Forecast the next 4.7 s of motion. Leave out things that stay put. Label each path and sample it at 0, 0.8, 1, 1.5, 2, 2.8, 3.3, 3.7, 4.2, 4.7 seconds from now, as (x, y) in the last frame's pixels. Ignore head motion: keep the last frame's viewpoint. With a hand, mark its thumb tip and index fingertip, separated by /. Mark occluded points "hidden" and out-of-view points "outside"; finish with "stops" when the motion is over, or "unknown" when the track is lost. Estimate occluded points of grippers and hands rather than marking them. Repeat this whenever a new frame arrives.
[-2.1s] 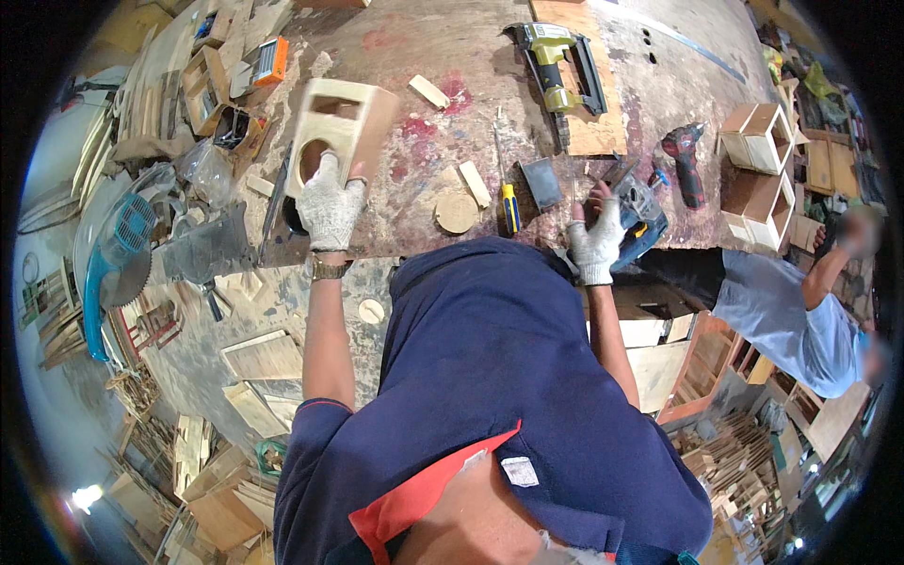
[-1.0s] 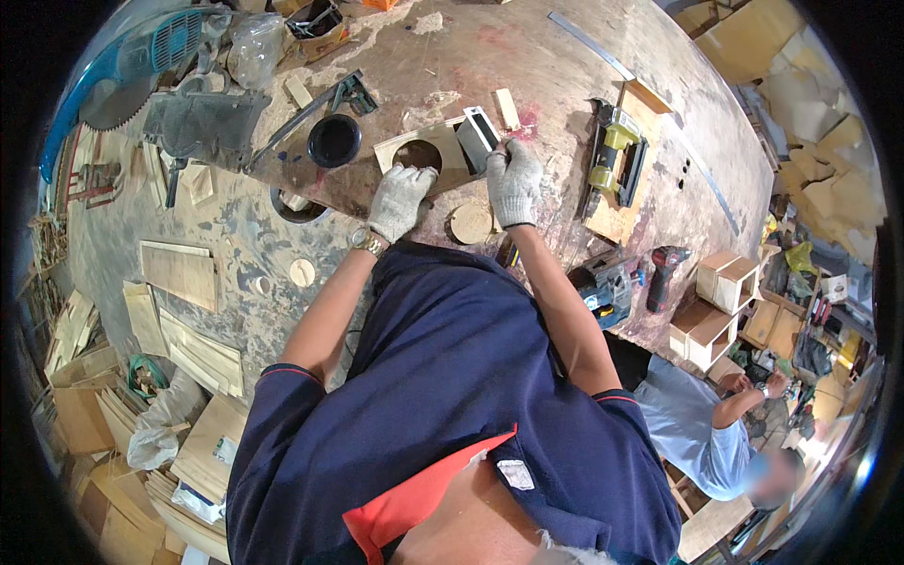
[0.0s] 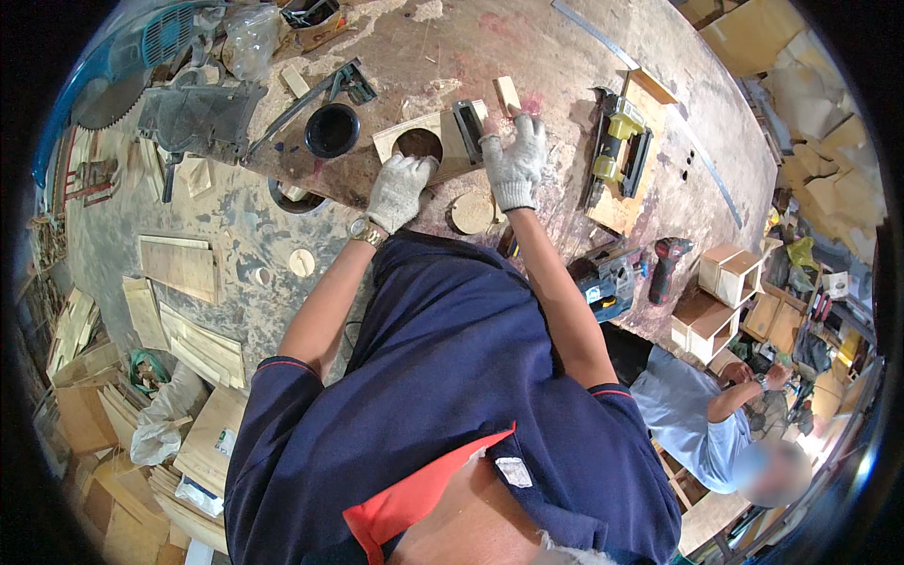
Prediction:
wooden speaker box with cut-out holes: (428, 147) (436, 142) (437, 138) (452, 138) (464, 158) (463, 135) (441, 114) (487, 115) (562, 129) (760, 263)
small gray metal case: (469, 130) (471, 135) (466, 136) (464, 123) (505, 129) (555, 218) (561, 218) stops
left hand: (419, 189)/(428, 168) (462, 167)/(458, 109) (464, 160)/(469, 104) (465, 147)/(471, 94) (466, 175)/(441, 116) (402, 129)/(427, 140) (384, 124)/(422, 125) (448, 142)/(434, 131) (503, 132)/(502, 122) (493, 156)/(489, 141)
right hand: (488, 125)/(513, 111) (490, 164)/(505, 148) (476, 170)/(493, 151) (471, 141)/(490, 130) (502, 157)/(519, 148) (559, 222)/(565, 226) (564, 196)/(605, 161) (498, 183)/(531, 158) (524, 209)/(599, 178) (745, 268)/(754, 276)

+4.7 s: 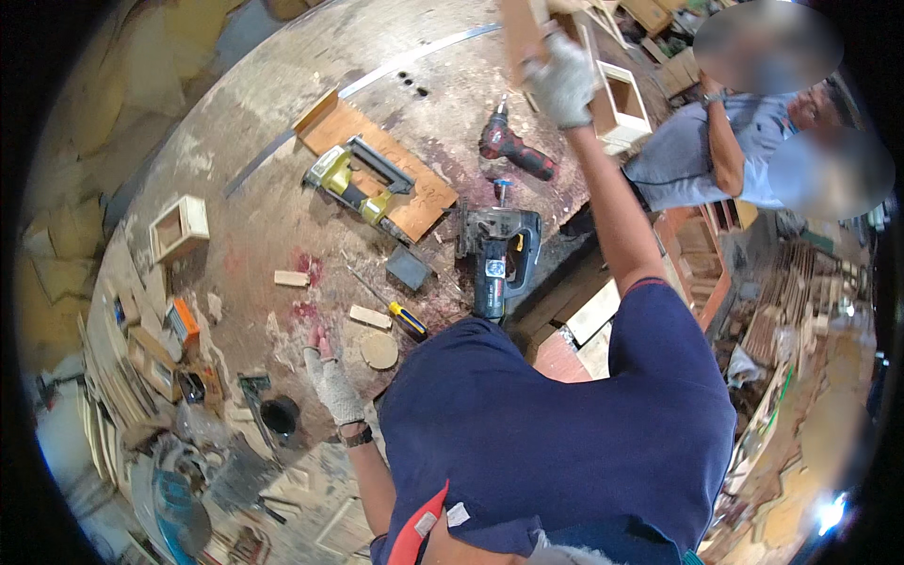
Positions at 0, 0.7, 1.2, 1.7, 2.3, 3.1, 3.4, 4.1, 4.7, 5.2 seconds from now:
wooden speaker box with cut-out holes: (525, 31) (569, 36) stops
wooden box with pencil markings: (179, 229) (179, 229) (179, 229) (179, 229) (179, 229) (178, 219) (273, 308) (350, 352) (354, 342) (349, 347)
round wooden disc: (379, 349) (382, 346) (341, 371) hidden hidden hidden hidden hidden hidden hidden
red and black cordless drill: (510, 144) (510, 144) (510, 144) (510, 144) (510, 144) (510, 144) (510, 144) (506, 122) (460, 303) (459, 329)
left hand: (319, 336)/(314, 323) (400, 361)/(367, 334) (345, 384)/(332, 359) (346, 455)/(338, 433) (283, 421)/(274, 429) (171, 233)/(167, 216) (259, 348)/(273, 321) (381, 387)/(319, 355) (325, 307)/(293, 301) (273, 359)/(259, 362)
right hand: (527, 56)/(541, 45) (378, 284)/(370, 269) (300, 283)/(285, 266) (357, 453)/(337, 450) (393, 285)/(389, 261) (460, 297)/(467, 285) (523, 169)/(536, 158) (516, 137)/(524, 130) (473, 332)/(459, 305) (470, 361)/(472, 321)

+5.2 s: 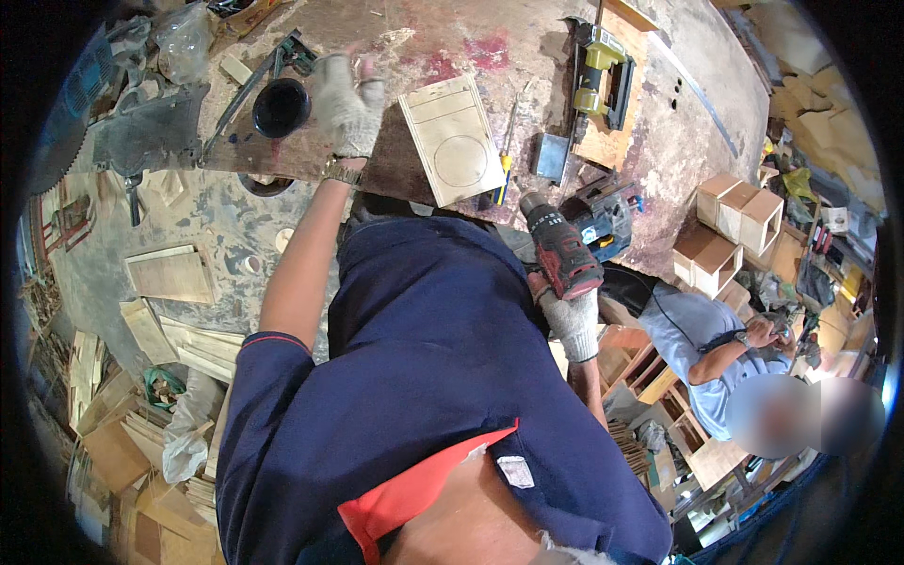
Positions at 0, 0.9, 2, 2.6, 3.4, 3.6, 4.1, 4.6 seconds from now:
red and black cordless drill: (561, 249) (528, 234) (533, 233) (534, 236) (530, 236) (530, 237) (528, 233) (524, 223)
left hand: (379, 58)/(354, 43) (483, 112)/(451, 87) stops

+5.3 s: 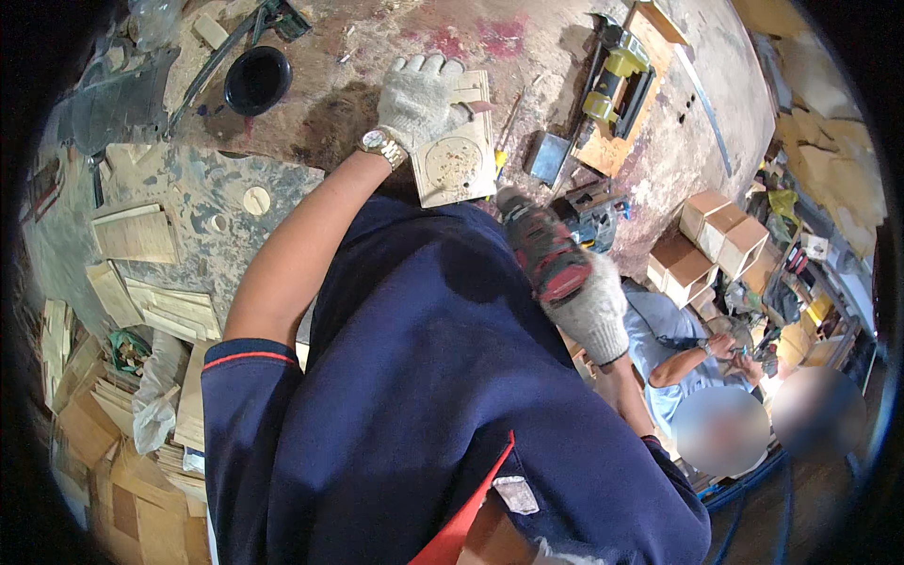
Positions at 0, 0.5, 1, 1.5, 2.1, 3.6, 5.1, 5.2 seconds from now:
wooden box with pencil markings: (453, 138) (444, 129) (423, 87) (433, 135) (442, 135) (447, 140) stops
red and black cordless drill: (544, 247) (572, 241) (577, 241) (567, 246) (521, 234) (523, 233) (549, 260) (551, 259)
left hand: (483, 109)/(452, 72) (489, 131)/(400, 74) (408, 76)/(392, 64) (431, 172)/(493, 104) (441, 162)/(479, 99) (455, 168)/(483, 105) (444, 174)/(476, 113) (443, 176)/(477, 113)
right hand: (540, 291)/(548, 245) (539, 259)/(568, 237) (540, 258)/(567, 240) (532, 267)/(558, 246) (504, 270)/(526, 243) (504, 267)/(525, 252) (517, 289)/(537, 262) (519, 284)/(541, 259)

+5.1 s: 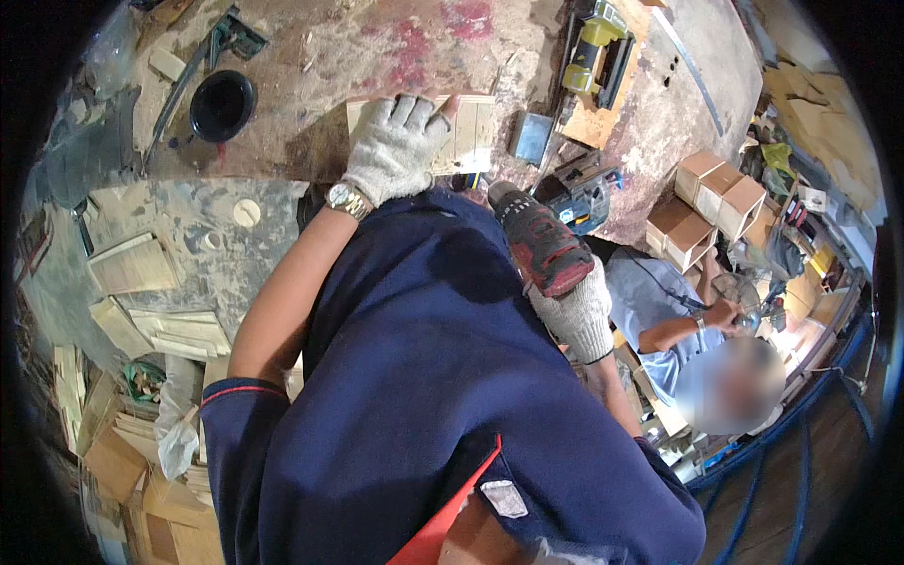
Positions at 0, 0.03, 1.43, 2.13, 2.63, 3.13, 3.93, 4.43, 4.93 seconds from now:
wooden box with pencil markings: (421, 136) (422, 135) (420, 130) (419, 129) (419, 129) (414, 126) (416, 126) (420, 125) (386, 68)
red and black cordless drill: (542, 240) (545, 238) (517, 218) (517, 218) (514, 215) (511, 217) (496, 200) (660, 238) (665, 132)
left hand: (427, 163)/(451, 97) (426, 165)/(452, 98) (422, 162)/(451, 95) (419, 160)/(451, 95) (420, 162)/(451, 95) (417, 170)/(449, 99) (416, 157)/(445, 94) (411, 163)/(446, 91) (380, 55)/(353, 37)
right hand: (513, 273)/(530, 243) (515, 267)/(534, 239) (504, 256)/(523, 238) (496, 254)/(517, 238) (495, 249)/(514, 233) (488, 245)/(502, 229) (486, 230)/(497, 211) (621, 241)/(626, 235) (648, 137)/(662, 142)

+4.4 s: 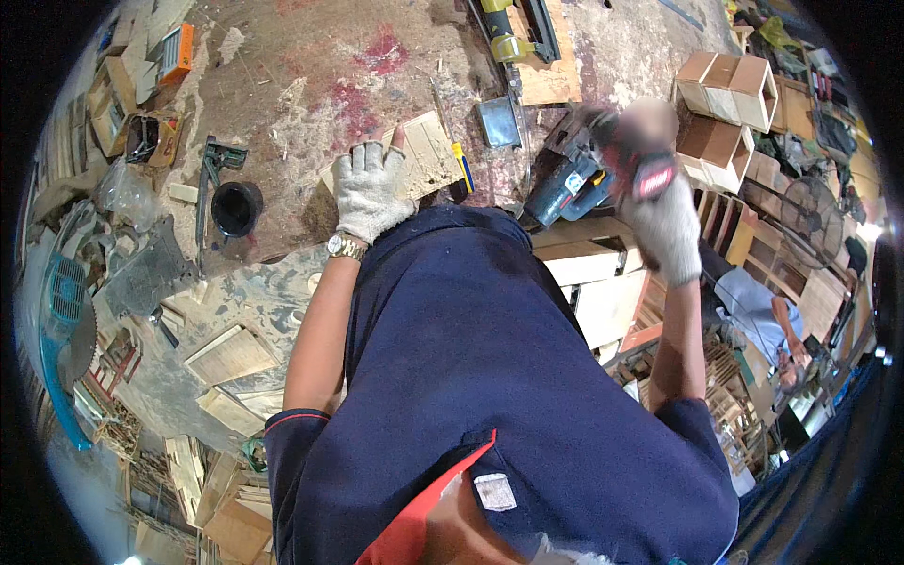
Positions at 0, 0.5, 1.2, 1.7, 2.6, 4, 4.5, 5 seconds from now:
wooden box with pencil markings: (395, 164) (342, 133) (365, 164) (382, 176) stops
red and black cordless drill: (638, 155) (636, 56) (619, 78) stops
blue jigsaw: (569, 177) (569, 177) (569, 177) (570, 176) (479, 232) (444, 216) stops
left hand: (408, 198)/(399, 126) (325, 127)/(309, 121) (396, 195)/(351, 122) (405, 207)/(368, 157) (399, 195)/(361, 144) (395, 192)/(364, 148) (398, 192)/(363, 149) (390, 191)/(363, 150)
right hand: (622, 183)/(629, 176) (631, 71)/(647, 69) (629, 153)/(611, 155) (612, 180)/(598, 172) (512, 280)/(532, 228) (477, 258)/(483, 225) (470, 262)/(478, 222) (470, 261)/(481, 220)

